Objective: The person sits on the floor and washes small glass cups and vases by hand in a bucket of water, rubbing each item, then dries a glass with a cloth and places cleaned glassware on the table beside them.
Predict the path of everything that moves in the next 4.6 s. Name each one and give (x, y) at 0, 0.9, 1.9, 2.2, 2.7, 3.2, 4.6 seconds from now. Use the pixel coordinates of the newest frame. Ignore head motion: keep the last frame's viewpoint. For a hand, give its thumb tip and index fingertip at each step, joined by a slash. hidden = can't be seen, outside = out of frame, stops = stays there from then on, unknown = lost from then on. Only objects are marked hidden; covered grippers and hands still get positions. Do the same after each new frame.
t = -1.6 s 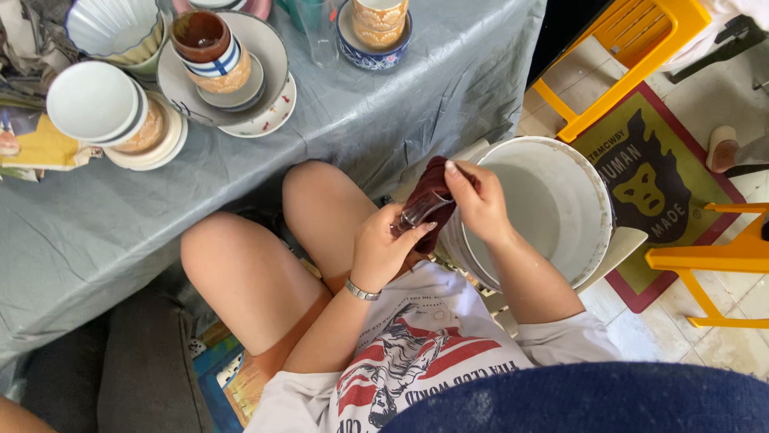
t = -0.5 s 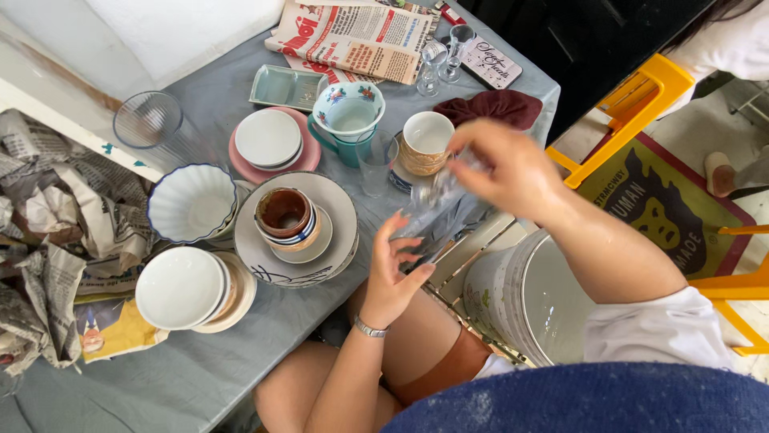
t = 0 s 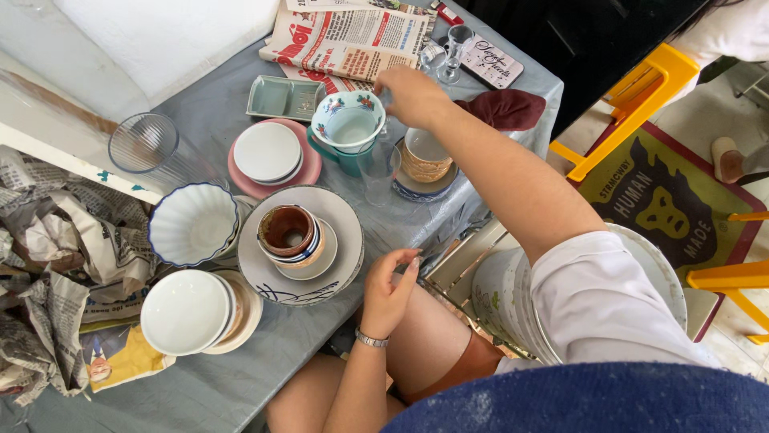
small stemmed glass: (429, 60) (427, 71) (573, 278) (541, 297) hidden hidden hidden
left hand: (414, 265)/(413, 254) (412, 261)/(414, 252) (561, 326)/(555, 316) (571, 348)/(550, 347) (567, 347)/(547, 351) (569, 347)/(552, 352) (569, 348)/(553, 353)
right hand: (383, 112)/(378, 92) (433, 80)/(443, 77) (564, 228)/(570, 249) (526, 269)/(526, 281) (519, 286)/(520, 283) (523, 273)/(525, 275) (531, 260)/(522, 268)

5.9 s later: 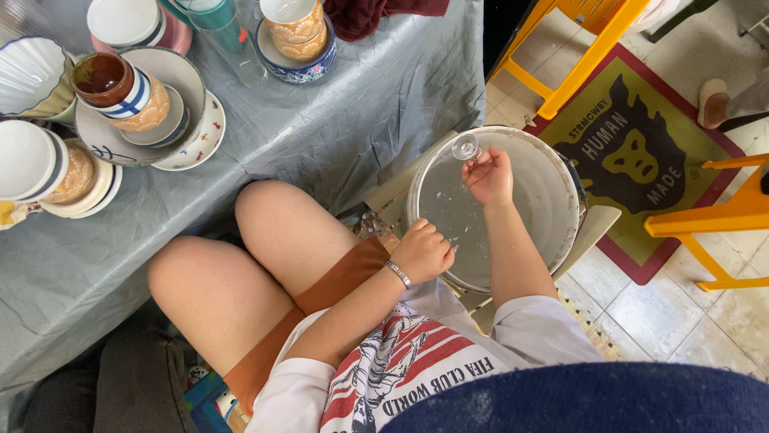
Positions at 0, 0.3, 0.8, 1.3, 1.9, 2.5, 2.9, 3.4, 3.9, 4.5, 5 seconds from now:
small stemmed glass: (466, 149) (470, 157) hidden hidden (463, 207) (463, 208) (466, 197) (461, 202) (474, 219) (469, 205) (470, 190)
left hand: (453, 250)/(438, 256) (454, 250)/(439, 256) (455, 249)/(440, 255) (475, 169)/(460, 166) (462, 194)/(447, 200) (462, 178)/(458, 197) (468, 203)/(455, 178) (471, 212)/(455, 223) (466, 190)/(455, 200) (457, 195)/(440, 188) (474, 184)/(450, 180)
right hand: (493, 147)/(487, 163) (502, 149)/(486, 158) (458, 201)/(466, 204) (475, 181)/(464, 181) (457, 199)/(453, 204) (455, 190)/(448, 196) (483, 178)/(472, 185) (460, 184)/(451, 189) (468, 181)/(458, 186) (449, 187)/(444, 190) (468, 178)/(461, 181)

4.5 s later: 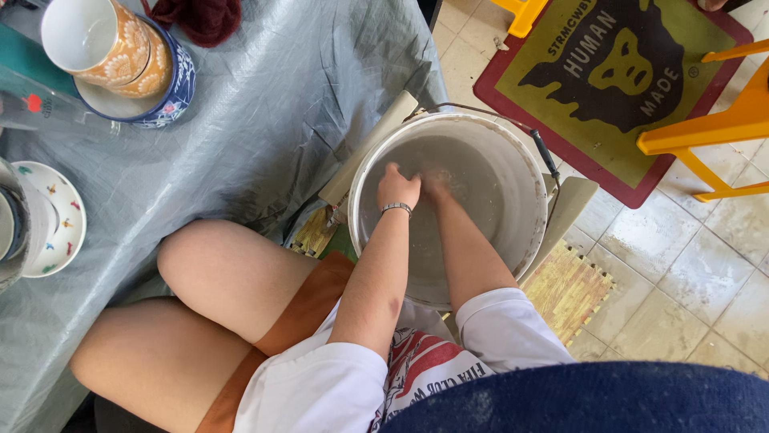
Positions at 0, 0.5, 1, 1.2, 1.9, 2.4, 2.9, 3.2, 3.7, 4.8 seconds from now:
small stemmed glass: (433, 183) (429, 168) (428, 175) (434, 179) (423, 169) (429, 177) (420, 182) (436, 182) hidden hidden
left hand: (416, 176)/(397, 169) (431, 166)/(405, 161) (403, 172)/(410, 190) (428, 175)/(423, 180) (415, 158)/(407, 171) (427, 196)/(422, 171) (415, 191)/(407, 188) (446, 194)/(433, 172) (408, 166)/(398, 166) (411, 177)/(395, 170)
right hand: (406, 167)/(403, 168) (426, 153)/(419, 157) (437, 143)/(432, 155) (431, 150)/(426, 159) (428, 144)/(422, 148) (425, 155)/(418, 164) (418, 155)/(406, 162) (442, 150)/(427, 155) (409, 164)/(401, 176) (409, 176)/(403, 187)

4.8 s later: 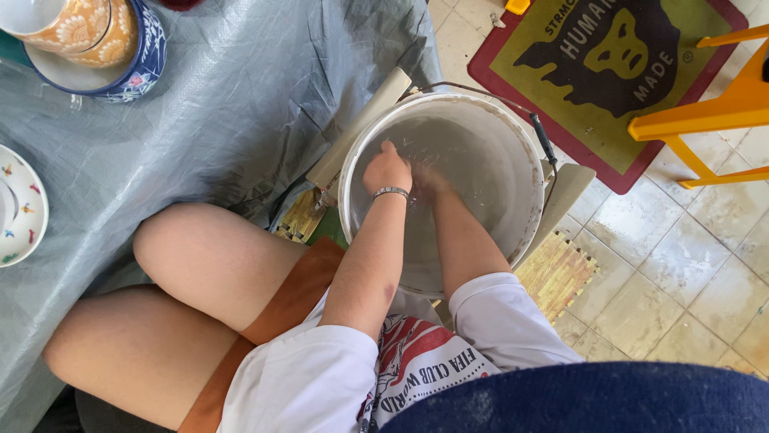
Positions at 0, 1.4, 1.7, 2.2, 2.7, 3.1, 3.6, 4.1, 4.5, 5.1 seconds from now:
small stemmed glass: hidden hidden hidden (423, 166) (430, 154) (438, 142) (449, 124) (421, 149) (423, 148) (427, 145)
left hand: (403, 160)/(387, 153) (447, 183)/(444, 169) (409, 138)/(395, 132) (430, 183)/(421, 190) (417, 188)/(413, 178) (411, 240)/(408, 239) (410, 237)/(403, 231) stops
right hand: (401, 160)/(394, 171) (408, 156)/(405, 155) (415, 146)/(401, 147) (419, 139)/(409, 142) (405, 168)/(410, 169) (411, 181)/(416, 173) (458, 120)/(445, 129) (410, 150)/(418, 143) (417, 185)/(420, 172) (430, 118)/(414, 132)

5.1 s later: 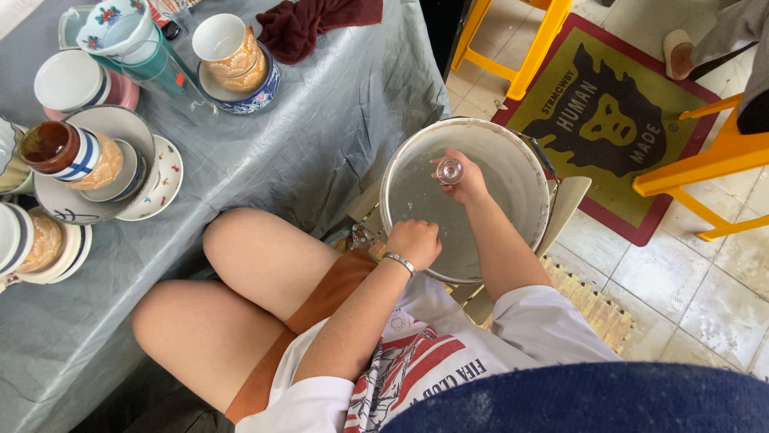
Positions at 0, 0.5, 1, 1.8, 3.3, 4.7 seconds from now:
small stemmed glass: (449, 171) (439, 180) (430, 188) (459, 190) (464, 155) (432, 182)
right hand: (451, 149)/(439, 161) (444, 197)/(446, 197) (420, 182)/(420, 188) (445, 153)/(442, 163) (464, 141)/(459, 151) (424, 184)/(431, 183)

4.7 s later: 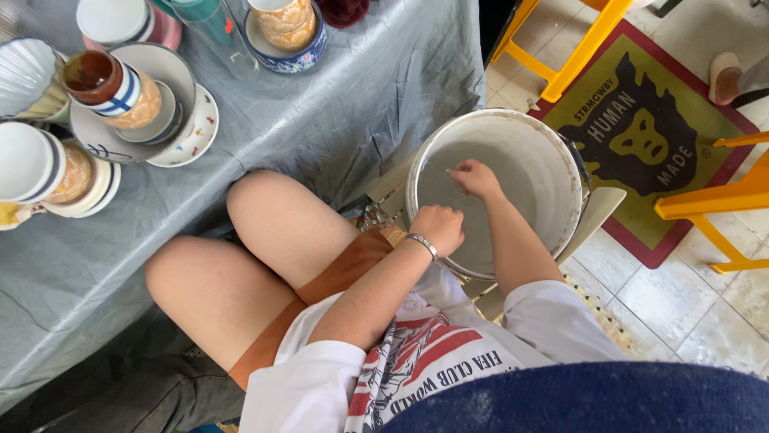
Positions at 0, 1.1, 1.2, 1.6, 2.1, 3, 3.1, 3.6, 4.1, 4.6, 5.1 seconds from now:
small stemmed glass: (458, 173) (463, 174) (464, 178) (470, 196) (457, 173) (460, 183) (460, 184) (455, 178) (453, 166) (461, 182) (464, 186)
left hand: (460, 233)/(453, 226) (451, 222)/(449, 211) (450, 225)/(446, 206) (455, 212)/(453, 191) (466, 182)/(450, 164) (460, 195)/(449, 155) (465, 201)/(453, 155) (473, 186)/(455, 178) (445, 162)/(428, 171) (465, 174)/(441, 173) (461, 192)/(459, 167)
right hand: (449, 173)/(456, 173) (459, 172)/(470, 178) (458, 190)/(469, 194) (469, 182)/(463, 186) (470, 167)/(463, 171) (462, 168)/(450, 173) (468, 166)/(457, 170) (481, 167)/(469, 168) (487, 152)/(469, 159) (479, 159)/(459, 168) (483, 159)/(469, 161)

